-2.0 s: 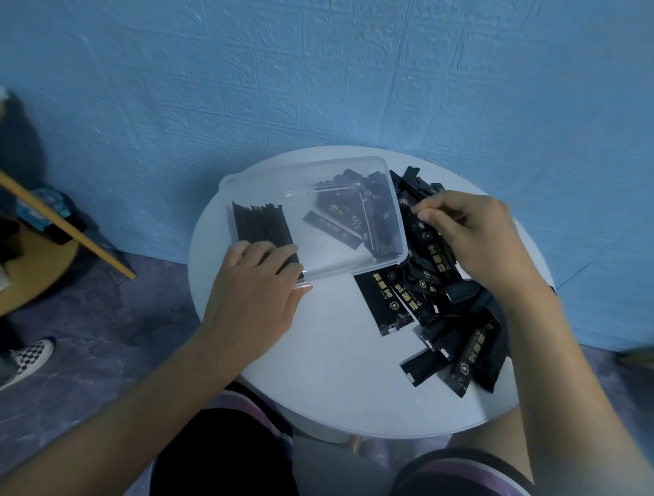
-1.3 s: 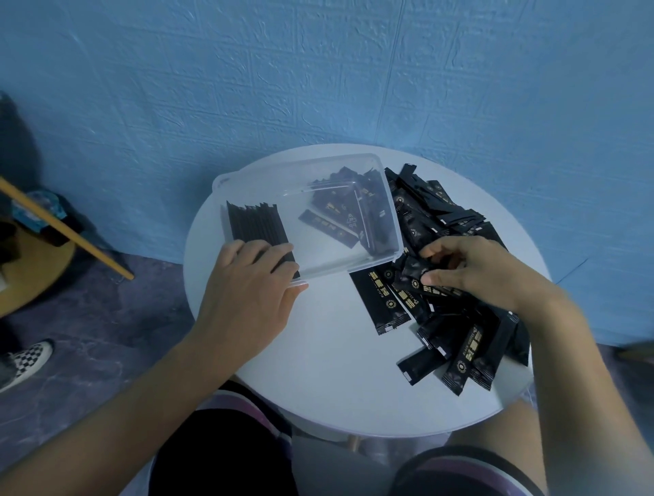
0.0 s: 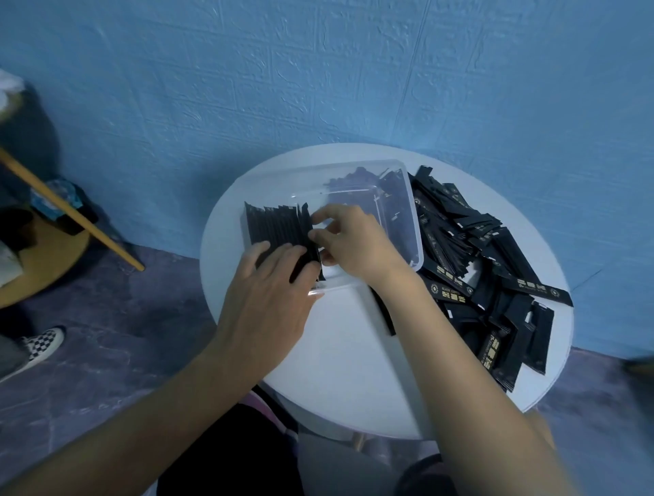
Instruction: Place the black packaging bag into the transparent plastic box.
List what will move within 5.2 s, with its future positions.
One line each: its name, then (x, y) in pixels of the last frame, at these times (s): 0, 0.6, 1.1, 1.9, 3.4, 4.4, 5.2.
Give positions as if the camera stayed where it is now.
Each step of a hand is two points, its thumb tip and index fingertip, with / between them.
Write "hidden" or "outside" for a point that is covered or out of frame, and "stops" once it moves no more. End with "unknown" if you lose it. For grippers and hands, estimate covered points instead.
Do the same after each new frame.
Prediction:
bunch of black packaging bags: hidden hidden hidden (450, 286) (325, 249) (314, 247) (313, 249)
left hand: (309, 285)/(304, 266) (321, 287)/(303, 268) (322, 284)/(297, 273) (325, 280)/(297, 270) (329, 298)/(308, 282) (325, 299)/(318, 269) (325, 303)/(321, 271)
right hand: (312, 230)/(311, 224) (325, 238)/(311, 235) (365, 239)/(342, 236) (430, 289)/(435, 256) (329, 239)/(321, 240) (332, 239)/(321, 247) (342, 249)/(321, 258)

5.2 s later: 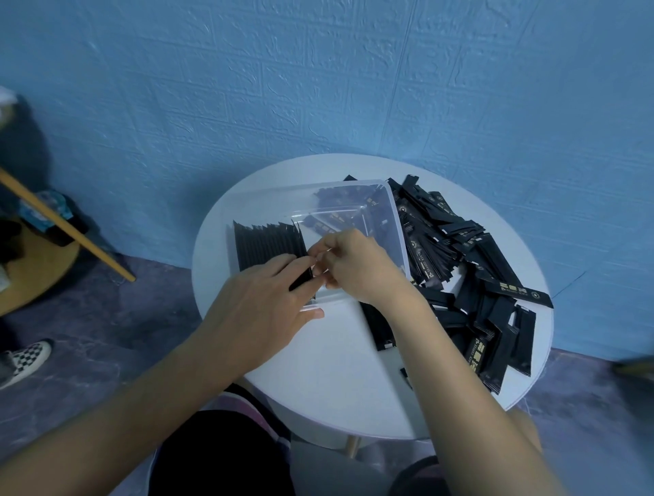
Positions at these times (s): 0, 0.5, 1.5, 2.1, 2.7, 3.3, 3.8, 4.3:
transparent plastic box: (315, 243) (310, 240) (304, 233) (305, 233) (305, 239) (311, 242) stops
bunch of black packaging bags: hidden hidden (421, 282) (423, 280) (347, 228) (310, 257) (305, 259) (305, 260)
left hand: (314, 308)/(311, 277) (317, 297)/(302, 283) (312, 286)/(297, 278) (312, 287)/(297, 278) (316, 299)/(298, 284) (316, 306)/(300, 286) (313, 311)/(310, 274) (318, 303)/(305, 283)
right hand: (331, 255)/(310, 264) (363, 251)/(345, 250) (405, 272)/(412, 261) (412, 269)/(413, 256) (351, 216)/(356, 221) (314, 246)/(312, 247) (320, 253)/(306, 245) (329, 252)/(311, 251)

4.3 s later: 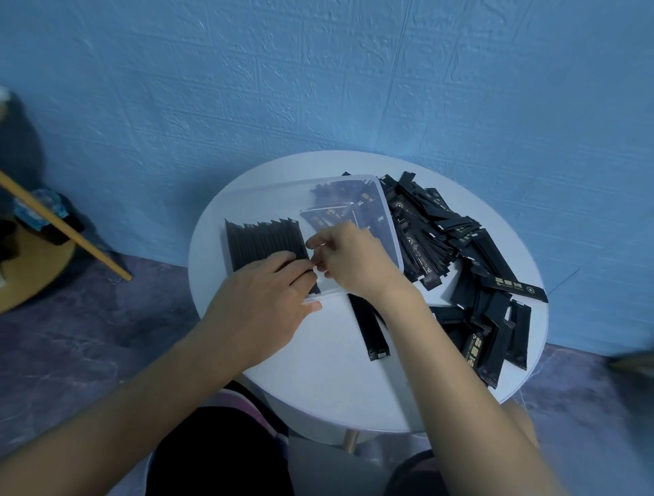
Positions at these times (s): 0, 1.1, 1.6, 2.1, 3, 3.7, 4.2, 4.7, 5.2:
transparent plastic box: (308, 238) (292, 222) (300, 235) (306, 240) stops
bunch of black packaging bags: (369, 326) (360, 306) (344, 231) (317, 257) stops
bunch of black packaging bags: hidden hidden hidden hidden hidden hidden (416, 256) (415, 257) (417, 176)
left hand: (314, 299)/(302, 279) (301, 280)/(293, 264) (310, 296)/(300, 274) (311, 300)/(304, 278) (303, 313)/(307, 276) (311, 300)/(310, 277) stops
right hand: (326, 248)/(307, 247) (360, 313)/(362, 295) (336, 233)/(351, 237) (317, 245)/(318, 243) (339, 257)/(314, 250) (352, 247)/(332, 246) (407, 247)/(420, 234) (410, 252)/(411, 242) (420, 182)/(421, 188)

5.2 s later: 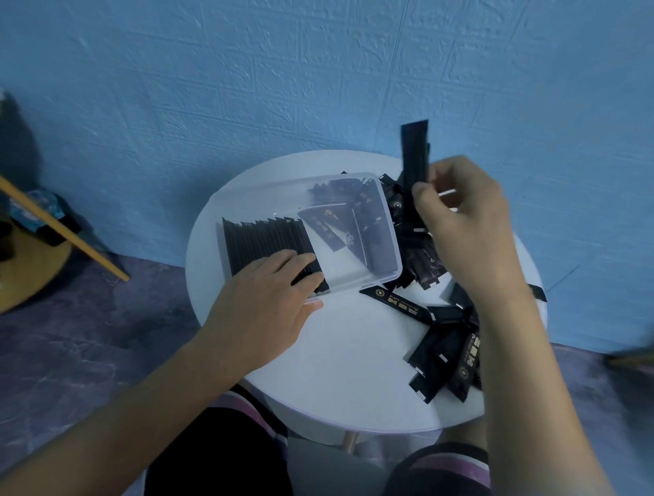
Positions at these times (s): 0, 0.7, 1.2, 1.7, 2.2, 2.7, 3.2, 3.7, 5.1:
bunch of black packaging bags: (415, 176) (319, 253) (315, 252) (315, 251) stops
bunch of black packaging bags: hidden hidden hidden hidden hidden (422, 247) (422, 245) (420, 246) (445, 212)
left hand: (311, 301)/(311, 276) (313, 296)/(313, 272) (309, 304)/(312, 273) (308, 297)/(318, 264) (307, 296)/(312, 265) stops
right hand: (418, 182)/(419, 187) (327, 246)/(321, 227) (330, 248)/(307, 226) (335, 252)/(311, 227) (359, 238)/(340, 224) (413, 254)/(421, 234) (415, 250)/(419, 239) (411, 251)/(416, 242) (438, 210)/(433, 220)

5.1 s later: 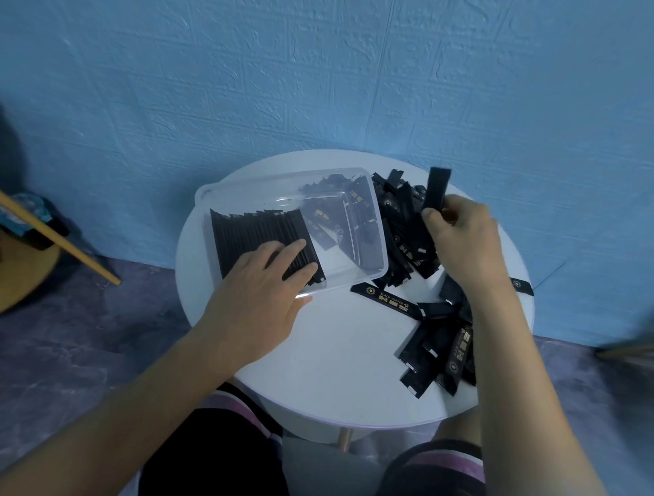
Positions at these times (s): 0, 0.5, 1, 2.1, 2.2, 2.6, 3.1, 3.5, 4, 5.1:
bunch of black packaging bags: (433, 210) (333, 219) (319, 243) stops
bunch of black packaging bags: hidden hidden hidden hidden hidden hidden hidden hidden (399, 249) (408, 235)
left hand: (298, 294)/(303, 264) (299, 296)/(303, 264) (302, 297)/(307, 265) (303, 300)/(307, 262) (302, 301)/(307, 264) (305, 299)/(314, 259) (311, 298)/(318, 263) (313, 299)/(314, 266) stops
right hand: (427, 208)/(422, 217) (335, 218)/(341, 232) (316, 240)/(326, 235) (324, 247)/(314, 230) (330, 249)/(313, 232) (340, 257)/(314, 233) (339, 254)/(316, 239) (337, 251)/(317, 238) (388, 255)/(399, 239) (409, 236)/(413, 239)

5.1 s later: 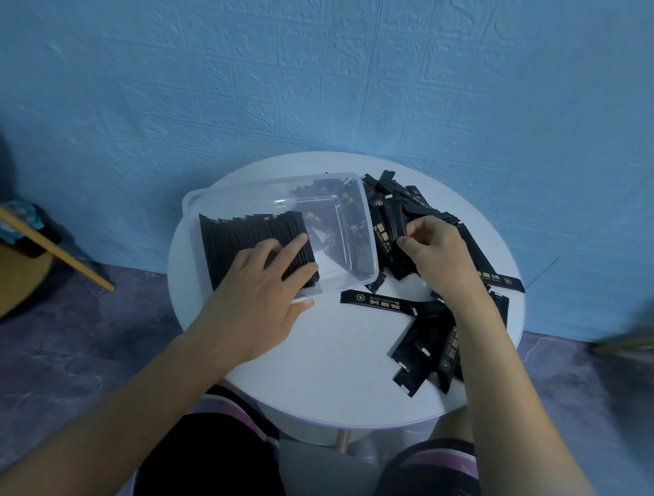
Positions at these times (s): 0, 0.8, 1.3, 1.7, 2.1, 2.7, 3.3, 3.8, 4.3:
bunch of black packaging bags: (399, 235) (417, 197) (319, 227) (315, 241) (313, 244) stops
left hand: (302, 297)/(303, 267) (302, 298)/(303, 267) (302, 296)/(302, 269) (303, 297)/(301, 268) (304, 297)/(305, 254) (303, 302)/(306, 260) (310, 299)/(315, 257) (313, 301)/(312, 263) (311, 298)/(308, 266)
right hand: (400, 236)/(404, 239) (425, 203)/(422, 201) (335, 234)/(335, 229) (326, 241)/(328, 236) (324, 238)/(322, 241) (337, 253)/(315, 235) (334, 247)/(312, 233) (327, 250)/(314, 243) (380, 228)/(369, 233)

